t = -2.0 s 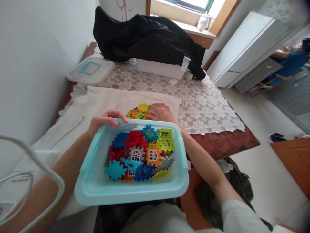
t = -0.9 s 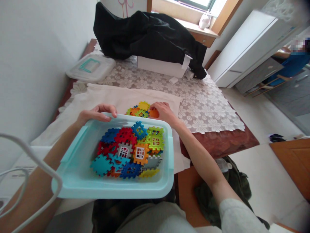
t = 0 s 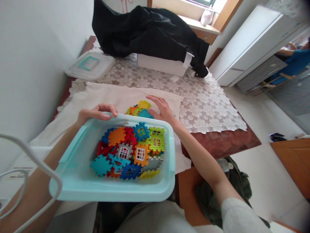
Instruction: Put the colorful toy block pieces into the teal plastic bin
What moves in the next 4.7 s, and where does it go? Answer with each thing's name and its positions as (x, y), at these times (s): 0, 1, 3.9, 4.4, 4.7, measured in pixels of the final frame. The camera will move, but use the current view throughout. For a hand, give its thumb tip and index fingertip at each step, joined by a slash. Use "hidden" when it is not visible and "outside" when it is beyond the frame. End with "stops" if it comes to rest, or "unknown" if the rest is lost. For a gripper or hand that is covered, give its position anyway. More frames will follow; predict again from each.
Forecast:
orange square block piece: (117, 137) (110, 135) stops
teal square block piece: (146, 115) (147, 132) (157, 147) stops
teal square block piece: hidden hidden (138, 159) (136, 168) (136, 168)
yellow square block piece: hidden hidden (133, 143) (118, 152) (118, 153)
orange square block piece: hidden hidden (152, 101) (132, 147) (132, 146)
right hand: (147, 109)/(144, 101) (158, 111)/(148, 115) (157, 104)/(156, 101) (144, 120)/(139, 117) (144, 112)/(149, 113)

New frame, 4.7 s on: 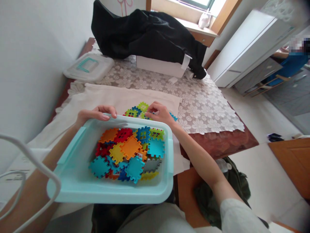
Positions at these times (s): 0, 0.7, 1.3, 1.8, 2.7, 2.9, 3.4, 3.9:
orange square block piece: (131, 148) (133, 149) (126, 152) (119, 157) (109, 164) stops
lime green window block piece: (145, 115) (121, 155) (111, 153) (110, 152) (106, 152) stops
orange square block piece: hidden hidden (142, 115) (139, 142) (138, 140) stops
gray square block piece: hidden hidden hidden hidden hidden (136, 115) (132, 151) (131, 154)
right hand: (143, 113)/(148, 114) (144, 112)/(139, 109) (142, 115)/(147, 115) (153, 112)/(148, 119) (140, 127)/(136, 126) (139, 125)/(140, 122) (155, 108)/(139, 116) (139, 127)/(137, 125)

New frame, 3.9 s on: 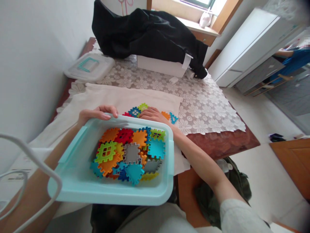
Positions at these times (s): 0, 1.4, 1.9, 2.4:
lime green window block piece: (140, 116) (125, 135) stops
yellow square block piece: hidden hidden (149, 105) (138, 140)
right hand: (140, 126)/(137, 125) (141, 126)/(135, 125) (154, 105)/(154, 103) (141, 119)/(137, 112)

